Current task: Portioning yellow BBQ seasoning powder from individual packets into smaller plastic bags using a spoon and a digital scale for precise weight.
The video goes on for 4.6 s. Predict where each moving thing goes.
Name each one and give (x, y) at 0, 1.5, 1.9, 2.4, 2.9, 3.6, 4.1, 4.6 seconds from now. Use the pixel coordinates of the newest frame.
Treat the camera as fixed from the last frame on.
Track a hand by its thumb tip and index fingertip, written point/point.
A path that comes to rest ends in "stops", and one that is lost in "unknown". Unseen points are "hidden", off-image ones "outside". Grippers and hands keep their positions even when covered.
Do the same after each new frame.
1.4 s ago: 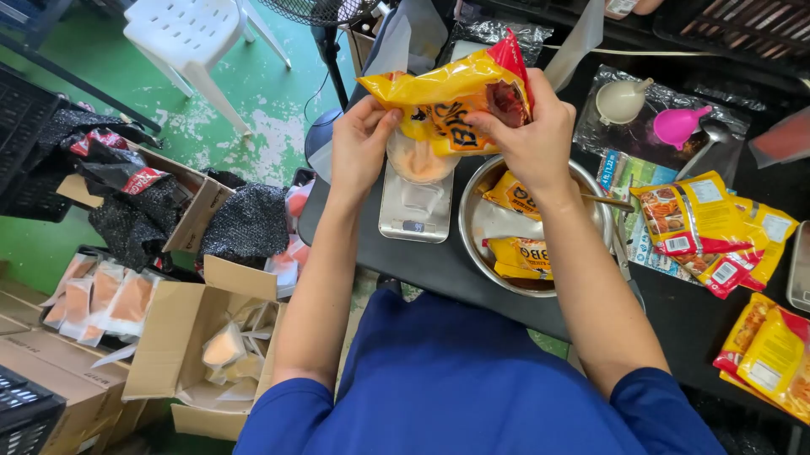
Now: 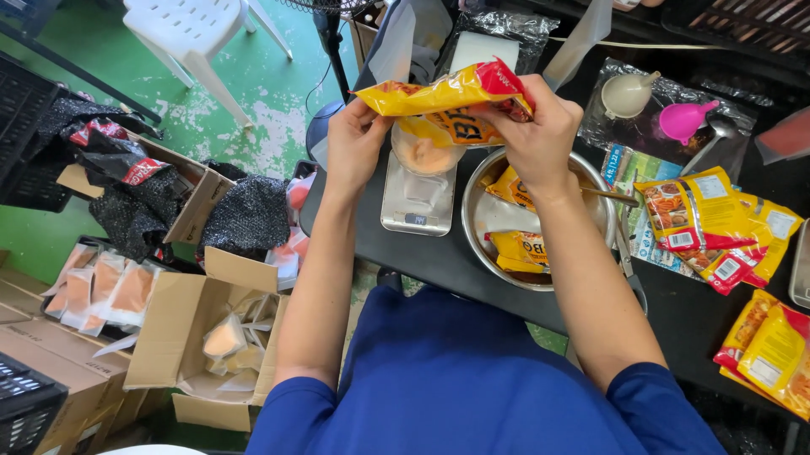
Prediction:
yellow BBQ seasoning packet: (449, 101) (522, 92) (528, 92) (536, 82) (546, 82) (498, 76) (472, 84) (488, 80)
clear plastic funnel: (425, 148) (419, 129) (431, 134) (427, 115) (428, 117) (427, 133) (424, 140) (425, 141)
left hand: (394, 111)/(397, 87) (443, 159)/(387, 102) (450, 172)/(403, 101) (449, 157)/(397, 80) (442, 157)/(400, 80) (446, 162)/(401, 84) (445, 165)/(406, 90) (447, 164)/(406, 88)
right hand: (470, 104)/(499, 90) (548, 102)/(532, 122) (556, 102)/(538, 120) (567, 94)/(545, 113) (572, 91)/(552, 95) (524, 76)/(540, 93) (497, 83)/(518, 83) (514, 80)/(527, 75)

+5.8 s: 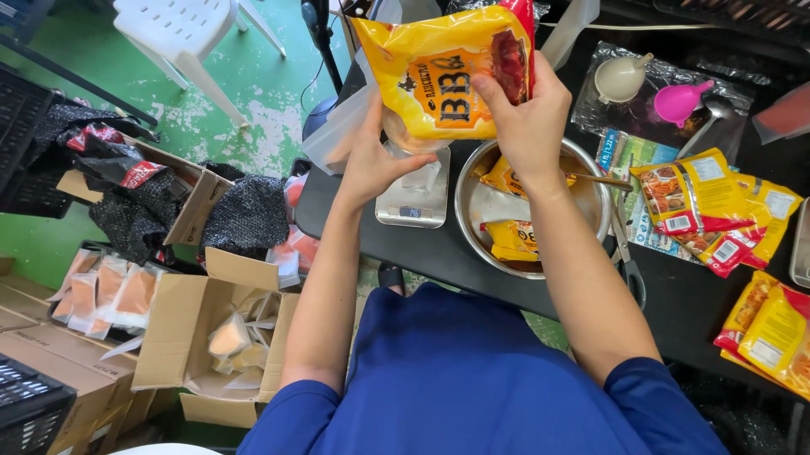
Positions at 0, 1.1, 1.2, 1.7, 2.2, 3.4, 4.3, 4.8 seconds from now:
yellow BBQ seasoning packet: (449, 76) (520, 78) (523, 83) (555, 165) (546, 171) (532, 172) (522, 182) (522, 182)
clear plastic funnel: (411, 136) (414, 109) (414, 109) (406, 102) (447, 96) hidden hidden (486, 213)
clear pouch of seasoning: (420, 177) (422, 166) (422, 166) (422, 166) (422, 166) (422, 166) (392, 172) (430, 180)
left hand: (437, 153)/(396, 81) (430, 151)/(384, 75) (429, 150)/(382, 76) (422, 143)/(373, 69) (459, 151)/(410, 57) (511, 231)/(522, 174) (398, 151)/(399, 144) (442, 134)/(445, 144)
right hand: (474, 73)/(495, 65) (537, 86)/(509, 93) (535, 108)/(507, 103) (555, 172)/(532, 181) (560, 179)/(536, 184) (552, 161)/(564, 148) (391, 142)/(397, 152) (438, 126)/(446, 130)

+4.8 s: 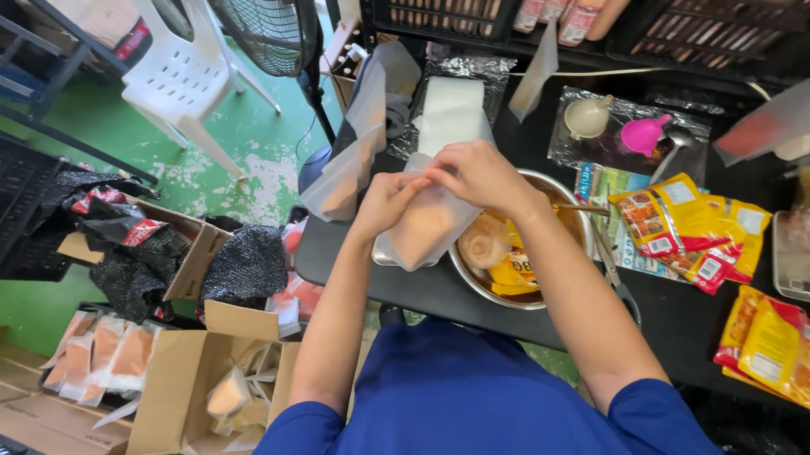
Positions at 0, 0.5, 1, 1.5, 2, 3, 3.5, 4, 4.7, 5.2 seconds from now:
clear pouch of seasoning: (424, 221) (402, 214) (364, 191) (313, 241) (276, 381) (226, 400) stops
pair of filled clear pouches: (352, 158) (352, 158) (360, 130) (292, 224) (233, 407) outside hidden hidden hidden hidden
translucent plastic pouch: hidden hidden hidden hidden hidden hidden (471, 164) (444, 142) (471, 128) (499, 137)
left hand: (432, 179)/(435, 187) (386, 191)/(392, 195) (355, 174)/(348, 178) (281, 233)/(282, 247) (241, 401)/(242, 404) (248, 282)/(253, 277) (455, 192)/(455, 181) (452, 162)/(451, 162) (480, 153)/(486, 155) (487, 144)/(482, 143)
right hand: (428, 172)/(435, 175) (460, 186)/(465, 187) (383, 127)/(337, 113) (307, 180)/(304, 182) (240, 347)/(240, 347) (255, 278)/(253, 275) (497, 195)/(494, 191) (503, 179)/(497, 171) (482, 153)/(472, 154) (484, 158)/(487, 162)

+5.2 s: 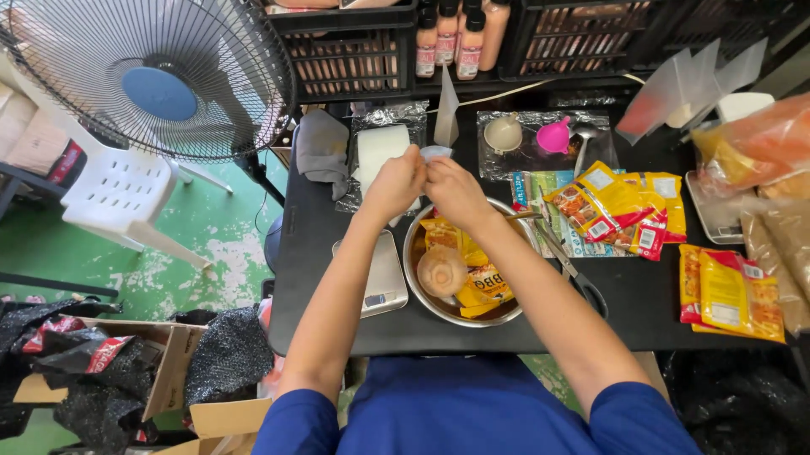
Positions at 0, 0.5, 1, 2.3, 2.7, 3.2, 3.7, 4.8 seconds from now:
clear plastic funnel: (442, 270) (442, 270) (442, 270) (442, 270) (442, 270) (460, 248) (431, 222) (349, 226)
translucent plastic pouch: (430, 162) (433, 180) (447, 192) (445, 198) (375, 247) (386, 236) (396, 247) (357, 271)
left hand: (421, 170)/(416, 171) (390, 170)/(379, 179) (388, 173)/(399, 180) (366, 185)/(371, 192) (432, 264)/(440, 204) (407, 251)/(360, 195) (434, 271)/(394, 201) (458, 252)/(416, 209)
right hand: (422, 183)/(427, 186) (460, 207)/(456, 179) (489, 220)/(484, 175) (481, 222)/(478, 199) (433, 244)/(436, 233) (486, 243)/(478, 237) (457, 216)/(450, 212) (478, 198)/(473, 195)

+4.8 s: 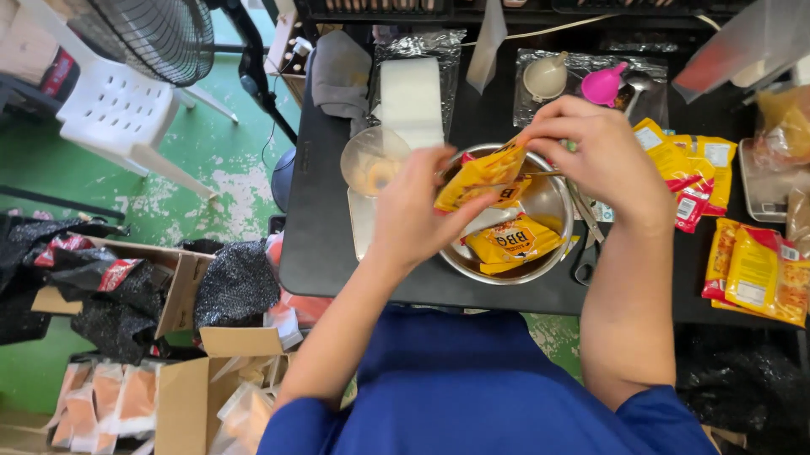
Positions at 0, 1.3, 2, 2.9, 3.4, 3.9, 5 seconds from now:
yellow BBQ seasoning packet: (483, 174) (445, 112) (446, 89) (461, 99) (434, 104) (390, 120) (377, 131)
clear plastic funnel: (376, 162) (376, 162) (384, 178) (395, 170) (375, 170) (376, 170) (376, 179)
left hand: (496, 204)/(455, 151) (371, 75)/(379, 51) (400, 139)/(394, 124) (418, 149)/(409, 132) (366, 134)/(362, 125) (350, 147)/(349, 141) (348, 155)/(336, 136)
right hand: (526, 144)/(521, 141) (478, 134)/(472, 129) (493, 102)/(444, 120) (498, 108)/(468, 109) (490, 96)/(481, 72) (444, 98)/(436, 79) (428, 103)/(410, 87)

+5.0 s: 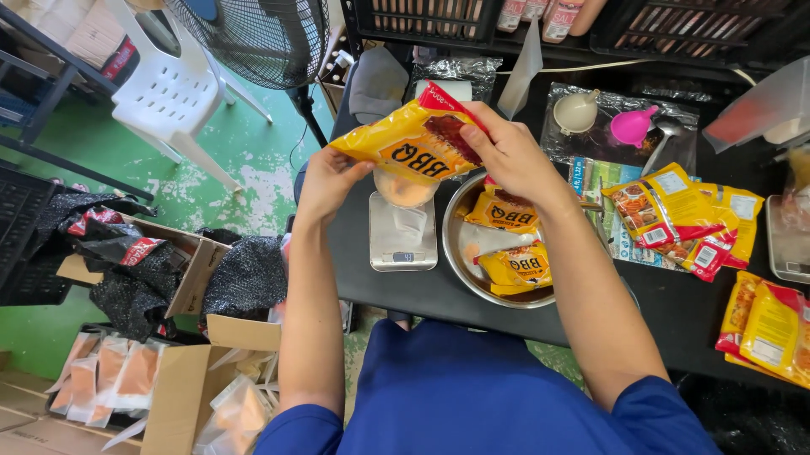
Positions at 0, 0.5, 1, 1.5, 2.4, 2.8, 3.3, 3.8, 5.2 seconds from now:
yellow BBQ seasoning packet: (415, 142) (408, 147) (404, 146) (407, 148) (407, 147) (406, 144) (402, 148) (411, 142) (745, 322)
left hand: (379, 163)/(370, 144) (375, 177)/(373, 156) (349, 180)/(346, 178) (343, 181)/(342, 180) (349, 180)/(346, 175) (349, 184)/(347, 179) (336, 194)/(348, 173) (344, 188)/(351, 163) (712, 305)/(722, 305)
right hand: (464, 123)/(448, 106) (454, 113)/(434, 104) (461, 151)/(455, 116) (482, 140)/(477, 122) (479, 121)/(475, 114) (451, 152)/(456, 93) (463, 120)/(465, 110) (489, 106)/(480, 100) (801, 354)/(808, 355)

